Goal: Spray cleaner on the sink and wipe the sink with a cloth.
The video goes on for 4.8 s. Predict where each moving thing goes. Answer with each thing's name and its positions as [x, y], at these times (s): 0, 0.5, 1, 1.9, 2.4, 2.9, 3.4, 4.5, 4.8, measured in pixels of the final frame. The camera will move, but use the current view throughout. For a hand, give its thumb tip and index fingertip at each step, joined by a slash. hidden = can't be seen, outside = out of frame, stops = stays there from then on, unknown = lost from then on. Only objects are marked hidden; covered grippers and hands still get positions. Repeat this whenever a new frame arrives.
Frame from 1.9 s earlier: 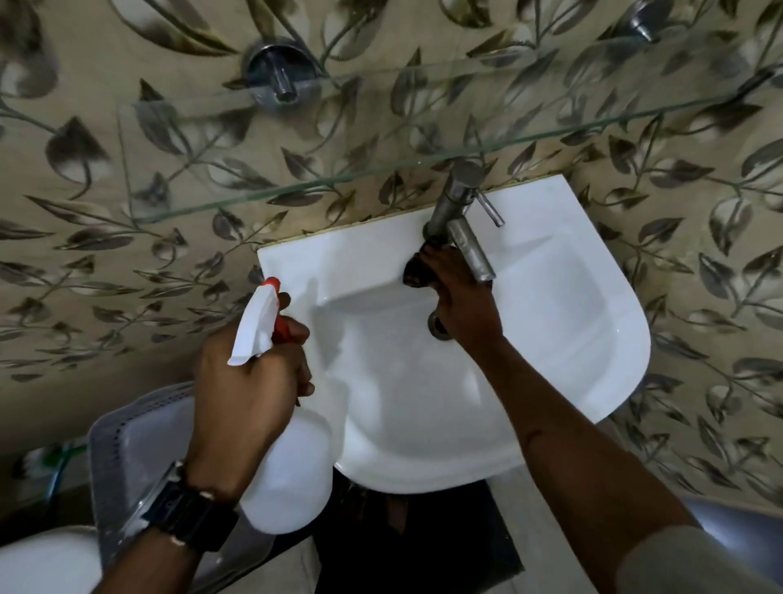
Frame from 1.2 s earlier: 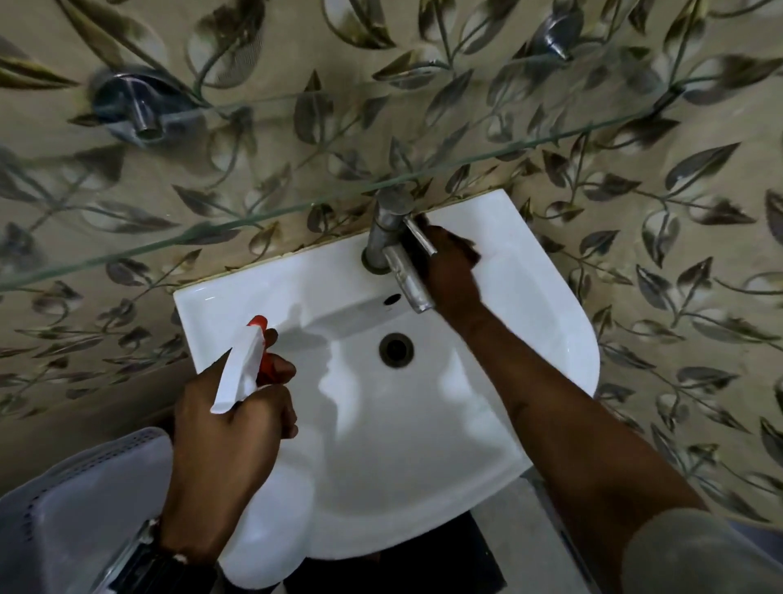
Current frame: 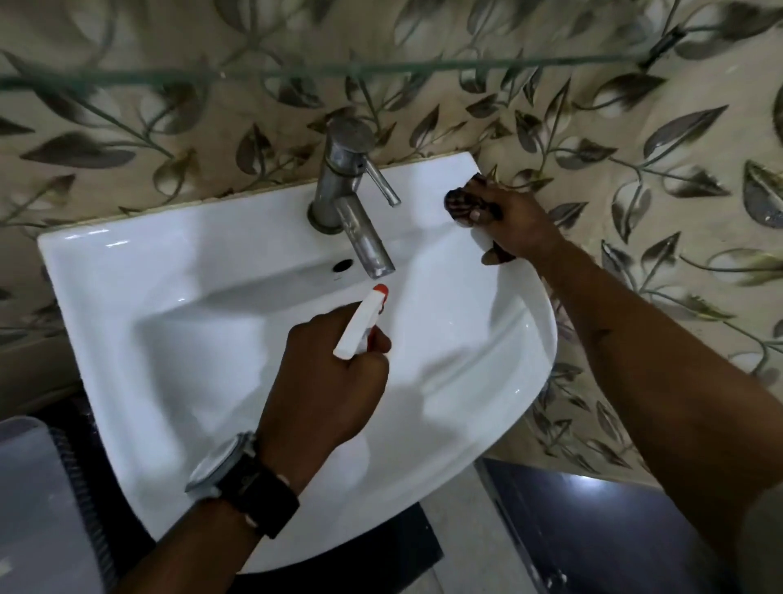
white spray bottle with red nozzle: [349, 361] [381, 367] [406, 349] [471, 344] [325, 555] outside outside outside outside
brown and black striped cloth: [475, 211] [533, 344] [501, 492] [612, 459] [624, 502] [562, 551] outside [109, 311] [217, 484]
left hand: [367, 365]/[390, 347] [396, 364]/[412, 351] [419, 350]/[431, 340] [496, 342]/[505, 351] [396, 493]/[431, 512] outside outside outside outside
right hand: [473, 213]/[468, 187] [543, 362]/[536, 328] [521, 458]/[504, 437] [664, 451]/[621, 422] [660, 487]/[635, 464] [600, 530]/[583, 505] [519, 586]/[491, 543] [91, 350]/[104, 310] [152, 534]/[157, 475]

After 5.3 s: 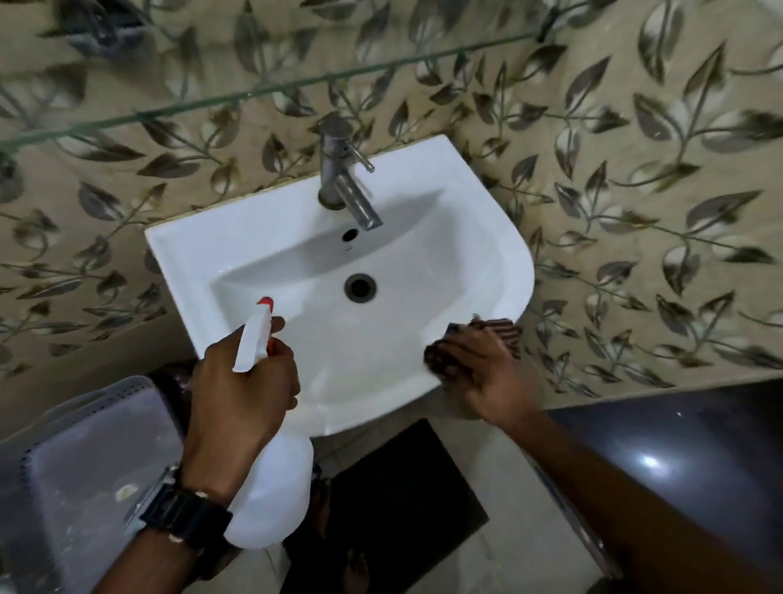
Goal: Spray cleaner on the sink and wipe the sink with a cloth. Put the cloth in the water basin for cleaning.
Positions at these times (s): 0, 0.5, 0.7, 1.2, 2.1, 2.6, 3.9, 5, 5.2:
white spray bottle with red nozzle: [264, 429] [273, 367] [245, 348] [216, 400] [148, 509] [103, 487] outside outside [39, 587]
brown and black striped cloth: [471, 345] [485, 232] [453, 189] [502, 260] [284, 412] [144, 298] [245, 172] [47, 484] [75, 498]
left hand: [273, 358]/[302, 322] [301, 331]/[308, 286] [265, 339]/[273, 273] [240, 364]/[240, 293] [142, 439]/[164, 417] [89, 423]/[110, 426] outside outside outside
right hand: [454, 363]/[443, 343] [492, 247]/[487, 233] [455, 200]/[455, 185] [507, 277]/[499, 258] [294, 470]/[298, 422] [162, 312]/[158, 303] [260, 67]/[240, 87] [53, 486]/[32, 483] [104, 492]/[67, 485]

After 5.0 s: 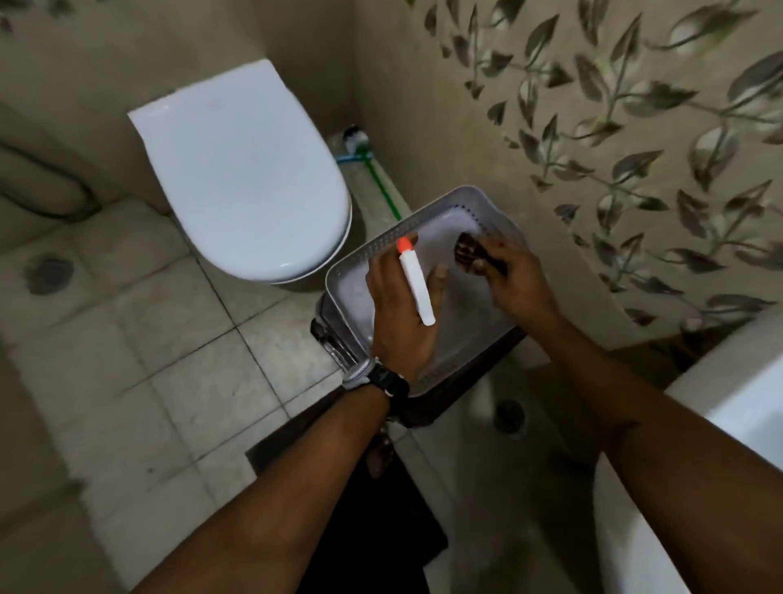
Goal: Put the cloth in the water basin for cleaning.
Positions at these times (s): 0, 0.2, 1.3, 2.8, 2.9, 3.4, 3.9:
white spray bottle with red nozzle: [414, 291] [410, 283] [402, 314] stops
brown and black striped cloth: [477, 254] [445, 264] [472, 248] [455, 284] [453, 284] [462, 259] [454, 263]
left hand: [442, 262]/[409, 249] [432, 257]/[402, 250] [428, 292]/[403, 275] [431, 297]/[408, 276] [430, 296]/[406, 275] stops
right hand: [478, 260]/[476, 240] [451, 288]/[454, 254] [498, 227]/[498, 224] [484, 264]/[496, 267] [453, 256]/[489, 253] [479, 251]/[477, 223] [446, 286]/[457, 252]

